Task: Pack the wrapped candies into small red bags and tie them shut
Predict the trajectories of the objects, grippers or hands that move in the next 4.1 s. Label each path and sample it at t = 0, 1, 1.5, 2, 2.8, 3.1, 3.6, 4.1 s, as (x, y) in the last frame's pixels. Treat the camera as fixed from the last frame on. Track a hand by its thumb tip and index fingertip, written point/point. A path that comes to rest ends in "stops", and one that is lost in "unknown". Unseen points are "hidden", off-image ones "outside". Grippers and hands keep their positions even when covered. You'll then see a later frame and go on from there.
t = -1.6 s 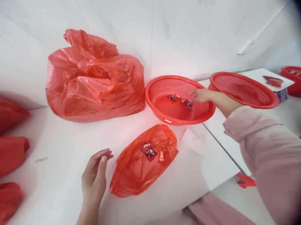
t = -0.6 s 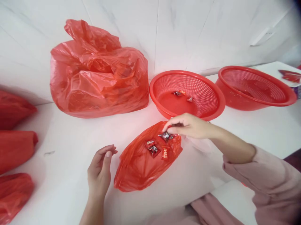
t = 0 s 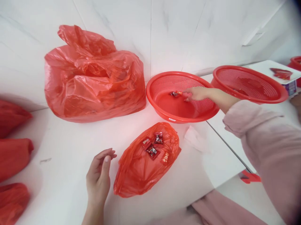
red and white wrapped candy: (187, 99) (163, 136) (159, 145) (159, 145) hidden hidden hidden hidden
dark wrapped candy: (174, 94) (174, 94) (174, 94) (173, 93) (152, 159) (149, 156) (152, 157) (152, 157)
orange-red wrapped candy: (180, 93) (180, 93) (180, 93) (176, 109) (164, 158) (162, 154) (159, 149) (157, 145)
left hand: (109, 155)/(111, 152) (109, 155)/(112, 153) (108, 155)/(111, 154) (109, 156)/(112, 155) (145, 161)/(141, 161) (138, 160)/(142, 163) (123, 157)/(130, 159) (130, 159)/(136, 157)
right hand: (186, 100)/(182, 94) (163, 133)/(160, 133) (180, 92)/(174, 87) (171, 96)/(171, 94) (150, 145)/(153, 167) (149, 152)/(141, 155) (148, 154)/(145, 145) (159, 125)/(151, 130)

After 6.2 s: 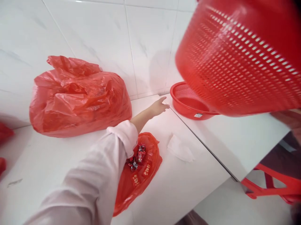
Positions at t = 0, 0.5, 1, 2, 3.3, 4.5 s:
small red plastic bag: (139, 172) (139, 172) (129, 176) (112, 162) (98, 177) (120, 178)
red plastic basket: hidden (168, 114) (163, 108) stops
left hand: (170, 107)/(167, 98) (87, 175)/(90, 162) (96, 194)/(96, 199) unknown

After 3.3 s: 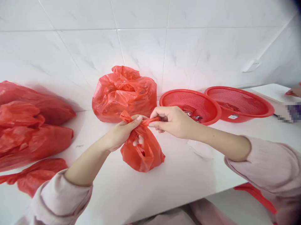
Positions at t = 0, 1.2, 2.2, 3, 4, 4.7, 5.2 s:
small red plastic bag: (142, 147) (147, 157) (153, 166) (154, 160) (158, 163) (146, 148) (144, 153)
left hand: (144, 117)/(149, 129) (119, 162)/(126, 154) (145, 155)/(148, 158) (144, 144)/(142, 153) (160, 153)/(158, 158) (149, 147)/(152, 147) (141, 146)/(142, 144)
right hand: (150, 129)/(152, 127) (175, 139)/(176, 144) (155, 146)/(154, 150) (160, 135)/(160, 141) (142, 136)/(142, 139) (159, 149)/(158, 148) (148, 154)/(145, 146)

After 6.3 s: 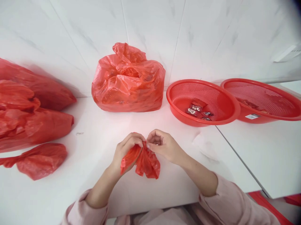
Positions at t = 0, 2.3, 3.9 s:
large red bag of crumpled bags: (32, 123) (32, 123) outside
right hand: (147, 146)/(149, 143) (151, 150)/(152, 154) (152, 148)/(154, 153)

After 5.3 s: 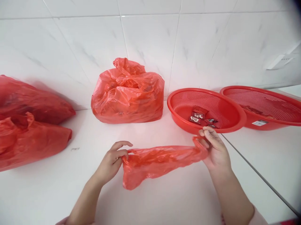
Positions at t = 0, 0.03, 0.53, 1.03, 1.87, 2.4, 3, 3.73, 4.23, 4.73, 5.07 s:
large red bag of crumpled bags: (31, 141) (31, 141) (31, 141) outside (98, 129) stops
small red plastic bag: (160, 162) (160, 163) (156, 167) (171, 157) (170, 156) (162, 166) (178, 169) (182, 169) (176, 169) (170, 163) (172, 165)
maroon candy packet with white label: (195, 119) (195, 119) (195, 119) (195, 119) (195, 119) (195, 119) (195, 118) (195, 106) (180, 139) (167, 154) (167, 154)
left hand: (123, 160)/(126, 164) (122, 159)/(125, 163) (109, 157)/(118, 158) (45, 149)/(35, 155) (158, 189)/(167, 182) (137, 178)/(146, 154) (148, 162)/(150, 158) (148, 160)/(149, 152) (147, 157)/(146, 148) stops
right hand: (205, 131)/(202, 130) (204, 131)/(201, 131) (151, 167)/(144, 161) (155, 159)/(148, 151) (152, 161)/(151, 153) (184, 179)/(169, 158) (197, 127)/(194, 124) (194, 107)/(190, 111) (186, 151)/(176, 145) unknown

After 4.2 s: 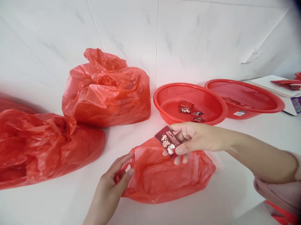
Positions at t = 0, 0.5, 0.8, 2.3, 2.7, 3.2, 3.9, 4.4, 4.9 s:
small red plastic bag: (167, 173) (160, 167) (163, 169) (164, 166) (165, 166) (157, 167) (161, 166) (160, 168) (159, 169)
maroon candy packet with white label: (168, 141) (157, 156) (157, 156) (157, 156) (157, 156) (157, 156) (157, 156) (157, 156) hidden
dark wrapped candy: (197, 114) (197, 114) (195, 112) (155, 155) stops
maroon candy packet with white label: (185, 110) (185, 110) (185, 110) (177, 109) (172, 107) (175, 171) (170, 155) stops
dark wrapped candy: (198, 119) (198, 119) (198, 119) (198, 119) (198, 119) (198, 119) (198, 119) (189, 114) (166, 160)

